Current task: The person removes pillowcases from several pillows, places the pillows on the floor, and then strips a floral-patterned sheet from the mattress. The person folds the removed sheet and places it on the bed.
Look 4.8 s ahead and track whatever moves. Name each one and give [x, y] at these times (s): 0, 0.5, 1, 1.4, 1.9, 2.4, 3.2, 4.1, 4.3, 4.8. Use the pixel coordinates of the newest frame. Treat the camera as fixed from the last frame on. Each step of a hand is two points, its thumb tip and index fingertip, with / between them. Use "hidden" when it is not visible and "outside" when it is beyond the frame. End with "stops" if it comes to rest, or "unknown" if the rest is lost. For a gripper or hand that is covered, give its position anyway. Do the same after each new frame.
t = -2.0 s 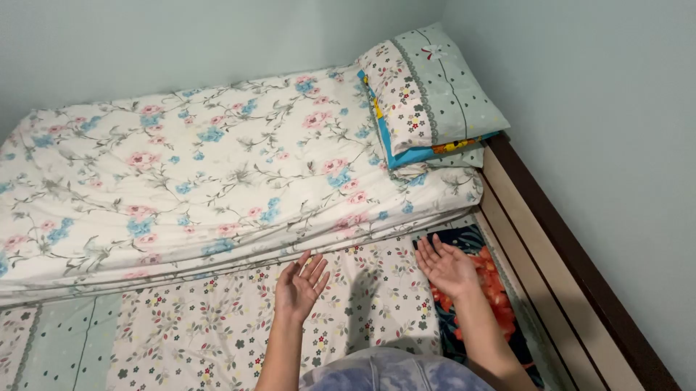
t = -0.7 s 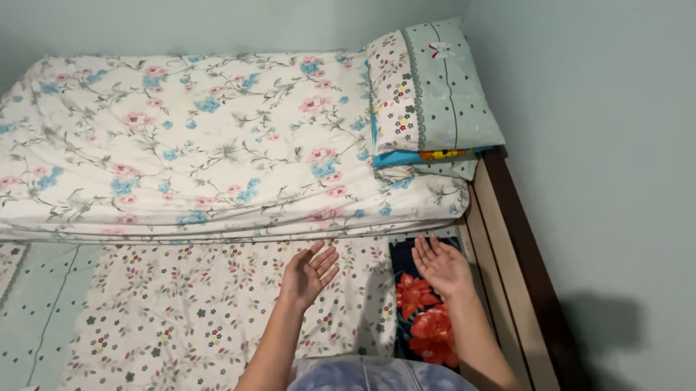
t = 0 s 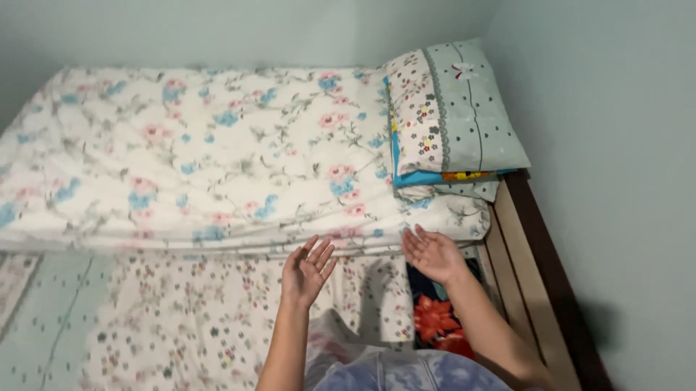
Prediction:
mint floral pillowcase with bow: [451, 111] [451, 111] [451, 111] [450, 106] [449, 99] [381, 118] [364, 152] [354, 163] [354, 156] [366, 143]
purple unicorn pillow: hidden hidden hidden hidden hidden [350, 135] hidden [346, 117] [350, 112] [345, 129]
left hand: [300, 249]/[316, 237] [278, 181]/[296, 179] [311, 171]/[329, 171] [325, 160]/[338, 158] [371, 166]/[381, 170] [327, 152]/[320, 148] [318, 159]/[316, 160] [303, 154]/[294, 140] [323, 130]/[327, 104] [316, 174]/[307, 177]
right hand: [426, 233]/[416, 228] [386, 187]/[377, 180] [420, 186]/[416, 186] [446, 151]/[457, 136] [433, 139]/[432, 133] [349, 154]/[339, 144] [322, 165]/[314, 143] [349, 87]/[362, 76] [346, 94]/[359, 80] [361, 81]/[371, 70]

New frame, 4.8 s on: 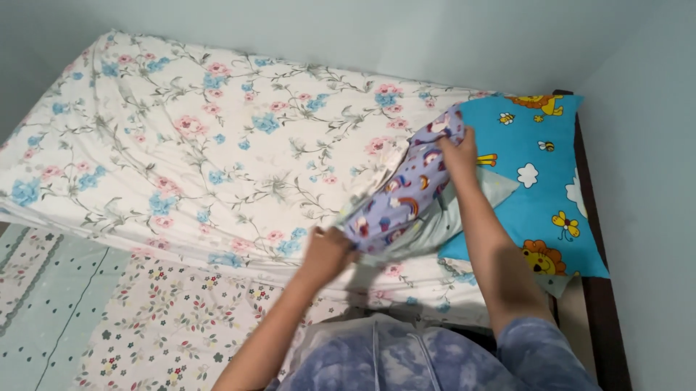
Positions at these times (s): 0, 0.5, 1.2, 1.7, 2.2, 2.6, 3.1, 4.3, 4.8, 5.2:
mint floral pillowcase with bow: [430, 226] [337, 192] [339, 210] [320, 219] [299, 216] [310, 233] [333, 238] [322, 232] [243, 254] [218, 280]
purple unicorn pillow: [405, 190] [385, 206] [422, 232] [415, 226] [423, 212] [416, 226] [423, 247] [388, 250] [488, 189] [423, 185]
left hand: [359, 253]/[349, 251] [319, 201]/[306, 198] [379, 202]/[382, 184] [310, 189]/[312, 187] [364, 226]/[354, 209] [322, 207]/[319, 181] [314, 176]/[313, 176] [295, 200]/[290, 207] [192, 280]/[197, 286] [210, 275]/[221, 268]
right hand: [438, 138]/[455, 125] [432, 152]/[436, 124] [418, 211]/[409, 205] [502, 240]/[488, 226] [366, 222]/[364, 202] [357, 239]/[367, 218] [401, 265]/[412, 266] [404, 220]/[424, 218] [594, 164]/[584, 168] [446, 131]/[443, 125]

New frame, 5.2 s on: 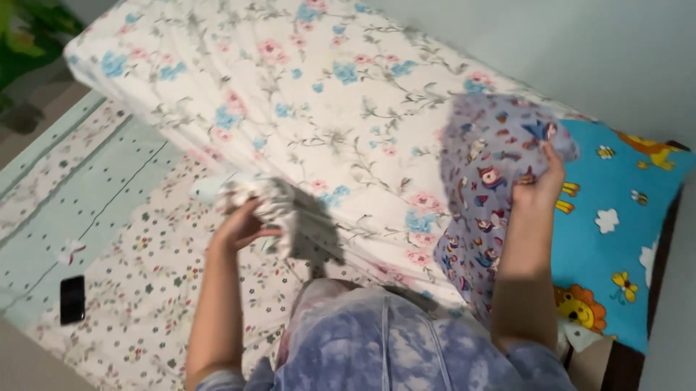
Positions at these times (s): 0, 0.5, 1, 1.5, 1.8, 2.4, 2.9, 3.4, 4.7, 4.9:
mint floral pillowcase with bow: [261, 206] [312, 182] [205, 221] [181, 270] stops
purple unicorn pillow: [495, 190] [411, 181] [405, 188] [409, 190] [409, 190] [341, 163] [246, 197] [239, 226] stops
blue cartoon animal pillowcase: [604, 223] [604, 223] [604, 223] [604, 223] [604, 223] [604, 223] [604, 223] [604, 223] outside [675, 169]
left hand: [260, 199]/[269, 197] [309, 194]/[311, 180] [212, 241]/[205, 231] [299, 259]/[284, 240] [342, 238]/[334, 211] [312, 204]/[294, 188] [209, 237]/[187, 233] [289, 236]/[264, 217] [384, 231]/[373, 206] [377, 209]/[369, 207]
right hand: [547, 143]/[545, 135] [417, 146]/[421, 135] [383, 149]/[392, 149] [405, 162]/[412, 159] [397, 195]/[405, 181] [395, 144]/[386, 139] [264, 166]/[258, 150] [362, 199]/[357, 192] [637, 264]/[657, 270] [535, 213]/[539, 207]

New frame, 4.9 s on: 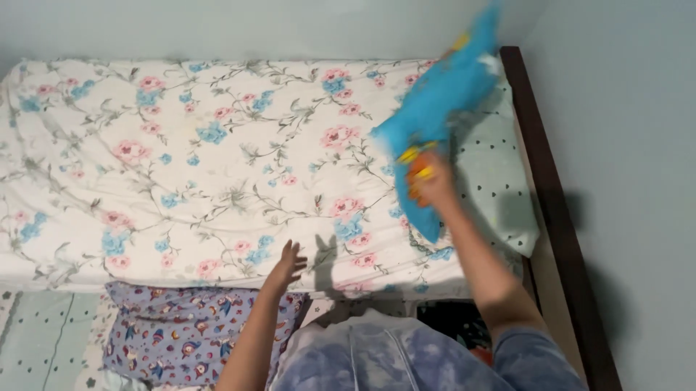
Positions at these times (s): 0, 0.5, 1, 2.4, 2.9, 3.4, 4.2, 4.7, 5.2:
blue cartoon animal pillowcase: [437, 119] [322, 231] [316, 233] [295, 224] [291, 238] [256, 238] [271, 229] [286, 224] [301, 237]
white pillow: hidden [309, 173] [310, 172] hidden hidden hidden [283, 192] [295, 220] [309, 232]
left hand: [297, 244]/[294, 244] [287, 268]/[287, 266] [294, 281]/[294, 276] [280, 267]/[292, 271] [272, 254]/[278, 253] [193, 282]/[187, 275] [297, 242]/[298, 215] [312, 223]/[302, 208] [342, 220]/[350, 214]
right hand: [416, 177]/[415, 171] [357, 264]/[351, 251] [359, 247]/[370, 242] [369, 238]/[374, 233] [371, 240]/[360, 238] [381, 234]/[372, 226] [342, 177]/[348, 158] [347, 210]/[347, 190] [360, 192]/[349, 156]

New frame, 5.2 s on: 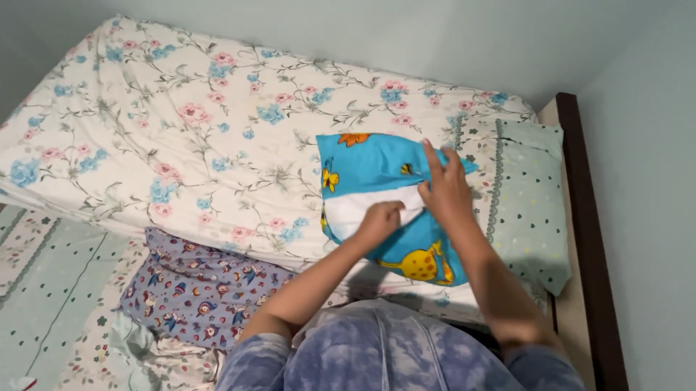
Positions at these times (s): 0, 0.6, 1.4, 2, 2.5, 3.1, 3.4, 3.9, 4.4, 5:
blue cartoon animal pillowcase: [391, 195] [388, 198] [389, 244] [389, 245] [382, 266] [378, 248] [378, 261] [354, 197] [338, 224] [339, 228]
white pillow: [364, 212] [401, 230] [384, 250] [378, 257] [389, 219] [451, 254] [449, 263] [491, 210] [440, 223] [430, 230]
left hand: [394, 210]/[402, 206] [392, 262]/[403, 259] [382, 215]/[371, 216] [387, 212]/[380, 197] [310, 171]/[312, 174] [382, 187]/[389, 196] [380, 229]/[373, 206] [316, 151]/[315, 141] [361, 208]/[367, 205] [328, 181]/[325, 170]
right hand: [425, 183]/[427, 145] [449, 178]/[449, 176] [413, 204]/[411, 200] [392, 224]/[396, 210] [469, 215]/[474, 207] [397, 238]/[420, 188] [427, 223]/[434, 214] [620, 220]/[641, 228] [400, 228]/[410, 204] [364, 237]/[364, 217]

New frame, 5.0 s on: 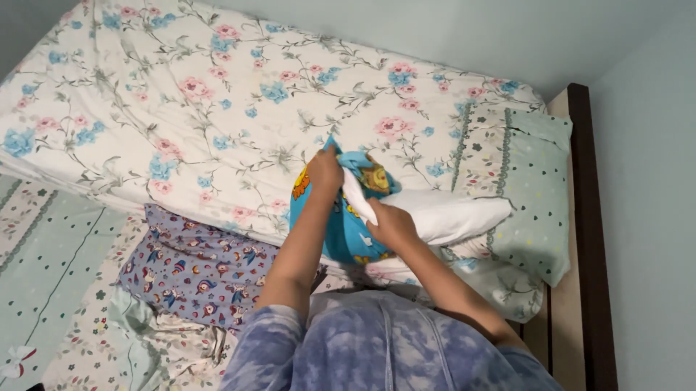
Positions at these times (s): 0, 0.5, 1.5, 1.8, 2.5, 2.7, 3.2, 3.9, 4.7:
blue cartoon animal pillowcase: [343, 212] [323, 220] [179, 307] outside [133, 389] outside [176, 339] stops
white pillow: [435, 217] [375, 209] [326, 205] [214, 222] [204, 256] stops
pillow in mint dotted case: [513, 187] [513, 187] [513, 187] [513, 187] [513, 187] [513, 187] [513, 187] [538, 176] [502, 179]
left hand: [333, 163]/[331, 152] [282, 177]/[282, 178] [139, 345]/[143, 324] outside/[129, 385] outside [134, 369]/[128, 378] [278, 257]/[270, 251] [378, 243]/[377, 226] [340, 183]/[338, 190]
right hand: [369, 222]/[370, 202] [416, 230]/[422, 219] [348, 159]/[341, 138] [253, 168]/[257, 152] [259, 247]/[252, 243] [260, 253]/[251, 248] [362, 215]/[357, 212] [528, 227]/[511, 239] [575, 170]/[573, 153]

